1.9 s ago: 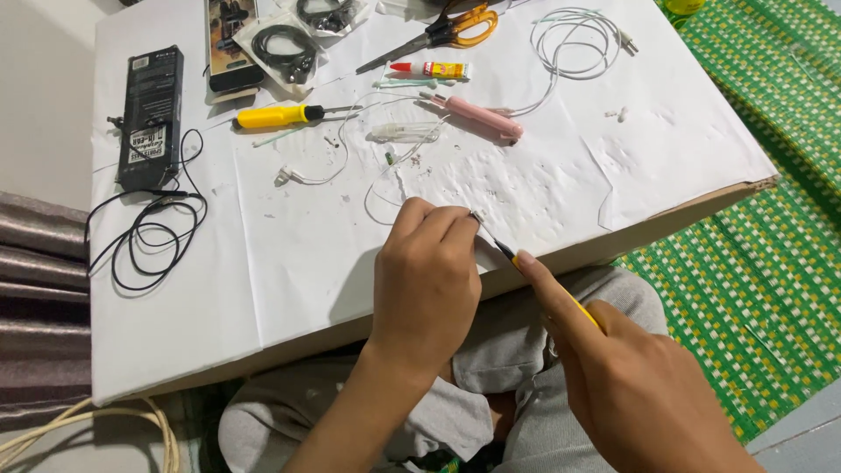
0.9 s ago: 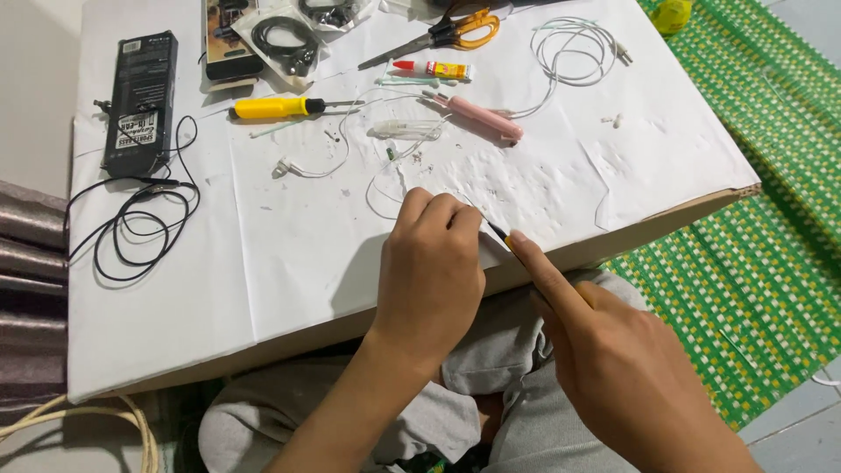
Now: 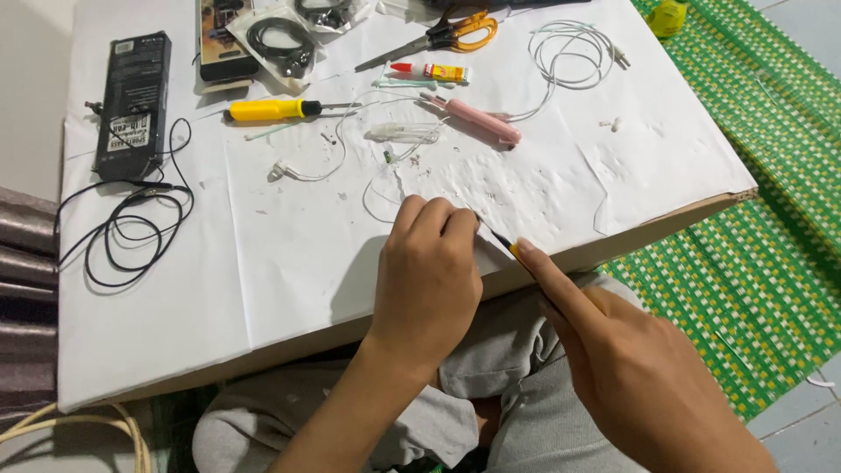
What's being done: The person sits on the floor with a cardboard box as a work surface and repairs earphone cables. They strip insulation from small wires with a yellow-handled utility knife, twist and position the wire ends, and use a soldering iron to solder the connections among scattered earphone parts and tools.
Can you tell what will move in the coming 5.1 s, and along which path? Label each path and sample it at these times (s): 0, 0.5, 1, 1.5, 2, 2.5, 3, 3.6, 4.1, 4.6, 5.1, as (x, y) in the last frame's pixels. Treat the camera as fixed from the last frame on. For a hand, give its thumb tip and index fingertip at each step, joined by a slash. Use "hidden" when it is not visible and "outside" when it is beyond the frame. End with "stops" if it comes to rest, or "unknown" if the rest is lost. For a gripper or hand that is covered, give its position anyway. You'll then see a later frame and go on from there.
yellow-handled utility knife: (523, 260) (529, 266) (518, 249) (523, 255) (539, 268) (523, 250) (539, 267) (531, 263) (545, 276) (530, 260) (548, 267)
left hand: (454, 246)/(471, 235) (467, 236)/(475, 229) (459, 241)/(472, 239) (458, 239)/(472, 235) (460, 237)/(473, 235) (465, 239)/(476, 235) (463, 238)/(475, 239) (467, 234)/(475, 235) stops
right hand: (554, 321)/(523, 242) (563, 330)/(530, 247) (545, 310)/(518, 231) (548, 310)/(520, 234) (577, 332)/(543, 249) (547, 309)/(518, 226) (560, 326)/(531, 247) (559, 318)/(527, 240) (569, 327)/(540, 252) (557, 311)/(527, 233) (578, 321)/(549, 243)

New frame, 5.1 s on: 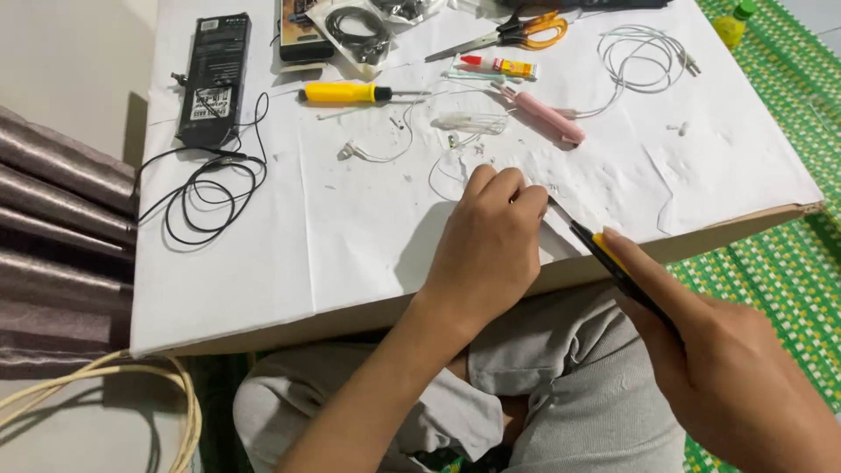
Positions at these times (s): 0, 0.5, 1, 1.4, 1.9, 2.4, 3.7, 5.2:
yellow-handled utility knife: (610, 260) (601, 259) (589, 266) (590, 262) (589, 257) (598, 266) (600, 267) (610, 249)
thin white earphone cable: (430, 176) (441, 169) (454, 167) (448, 167) (440, 173) (437, 173) (437, 179) (443, 174)
left hand: (528, 215)/(534, 218) (548, 213)/(555, 202) (544, 217)/(560, 201) (542, 237)/(554, 209) (547, 250)/(543, 236) (547, 251)/(544, 238) (539, 254)/(535, 247) (534, 234)/(543, 200)
right hand: (638, 316)/(613, 236) (627, 327)/(611, 244) (614, 342)/(600, 259) (612, 341)/(602, 250) (609, 326)/(597, 232) (618, 331)/(601, 246) (630, 332)/(603, 246) (644, 307)/(617, 225)

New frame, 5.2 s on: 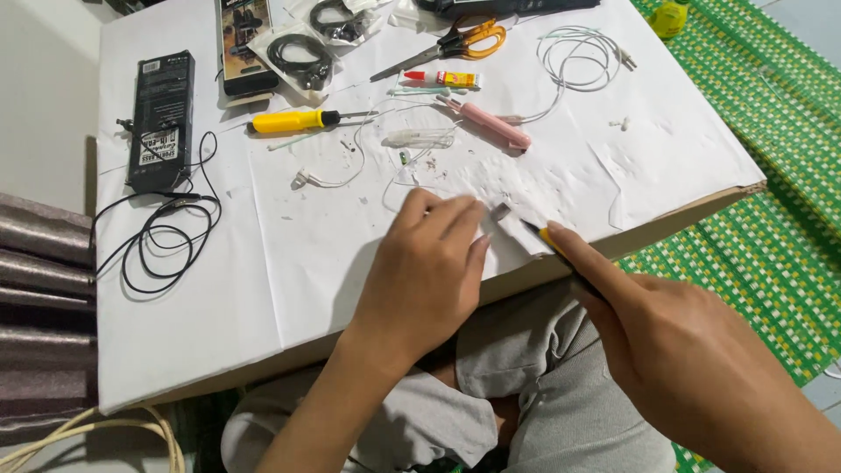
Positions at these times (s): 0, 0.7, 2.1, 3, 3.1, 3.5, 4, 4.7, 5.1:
yellow-handled utility knife: (556, 250) (546, 262) (544, 259) (551, 258) (550, 257) (539, 252) (543, 257) (556, 272) (549, 262)
left hand: (481, 244)/(485, 210) (484, 228)/(486, 220) (481, 227)/(491, 213) (490, 231)/(500, 227) (490, 232)/(499, 228) (489, 229)/(496, 223) (474, 223)/(488, 219) (481, 225)/(491, 222) (487, 221)/(495, 223)
right hand: (594, 304)/(561, 226) (575, 323)/(547, 242) (571, 323)/(549, 236) (577, 312)/(528, 225) (575, 310)/(528, 222) (559, 304)/(538, 225) (560, 313)/(540, 230) (581, 336)/(545, 248) (582, 327)/(555, 242)

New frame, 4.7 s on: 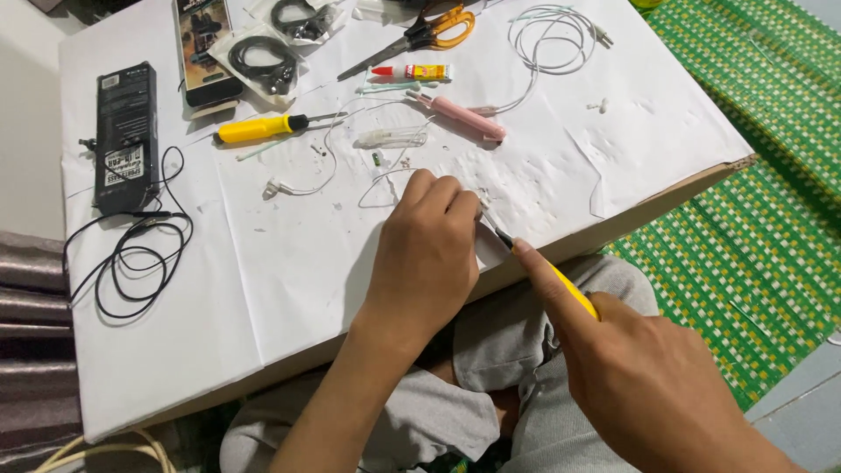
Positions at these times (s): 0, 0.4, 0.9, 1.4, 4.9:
yellow-handled utility knife: (541, 267) (533, 258) (550, 259) (542, 257) (492, 207)
thin white earphone cable: (360, 201) (361, 201) (358, 200) (361, 203) (359, 174)
left hand: (460, 224)/(470, 221) (466, 219)/(475, 221) (456, 227)/(471, 224) (470, 223)/(479, 219) outside
right hand: (570, 332)/(529, 242) (570, 322)/(539, 236) (587, 318)/(552, 236) (577, 311)/(540, 230) (517, 255)/(479, 177)

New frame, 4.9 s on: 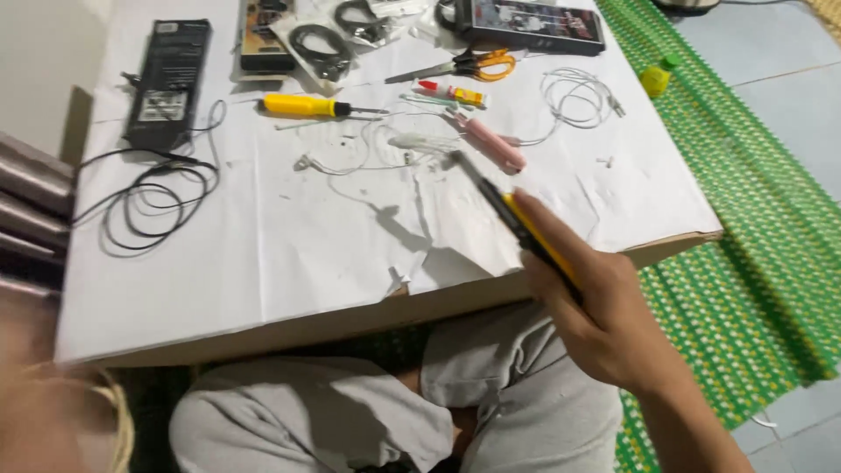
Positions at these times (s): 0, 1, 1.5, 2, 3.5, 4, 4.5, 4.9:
yellow-handled utility knife: (523, 225) (505, 261) (488, 259) (489, 254) (515, 249) stops
thin white earphone cable: (415, 171) (401, 174) (398, 176) (398, 178) (407, 177) stops
left hand: (27, 275)/outside (442, 216)/(449, 206) (439, 219)/(441, 222) (441, 220)/(443, 224) (461, 215)/(461, 207) (458, 221)/(460, 220) (456, 221)/(462, 224) (457, 223)/(458, 228)
right hand: (536, 270)/(518, 197) (527, 309)/(500, 233) (506, 307)/(492, 236) (505, 301)/(488, 228) (533, 293)/(519, 231) (512, 298)/(509, 224) (521, 313)/(516, 232) (516, 299)/(513, 229)

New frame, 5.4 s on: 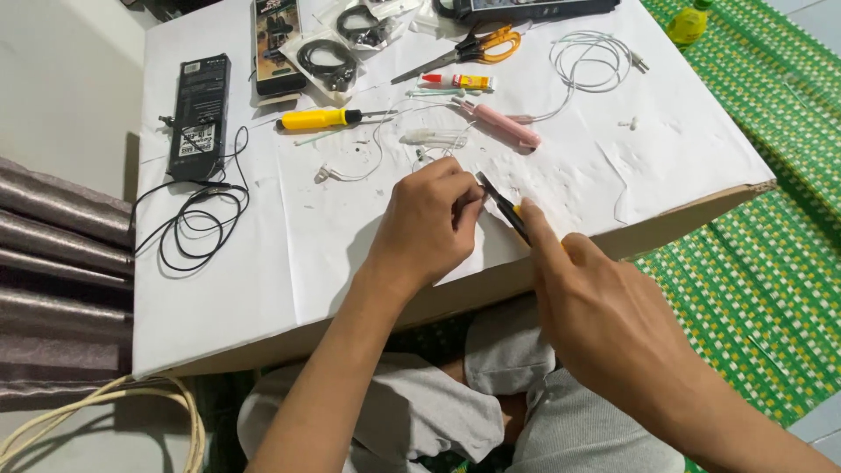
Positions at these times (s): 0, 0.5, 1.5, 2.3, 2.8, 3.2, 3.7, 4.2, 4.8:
yellow-handled utility knife: (524, 225) (519, 219) (524, 235) (529, 236) (507, 210) (527, 235) (512, 217) (529, 238) (521, 228)
right hand: (541, 275)/(533, 197) (536, 259)/(524, 193) (547, 275)/(518, 201) (544, 284)/(534, 214) (524, 246)/(511, 189) (541, 281)/(533, 210) (522, 252)/(517, 191) (544, 288)/(535, 216) (537, 270)/(525, 205)

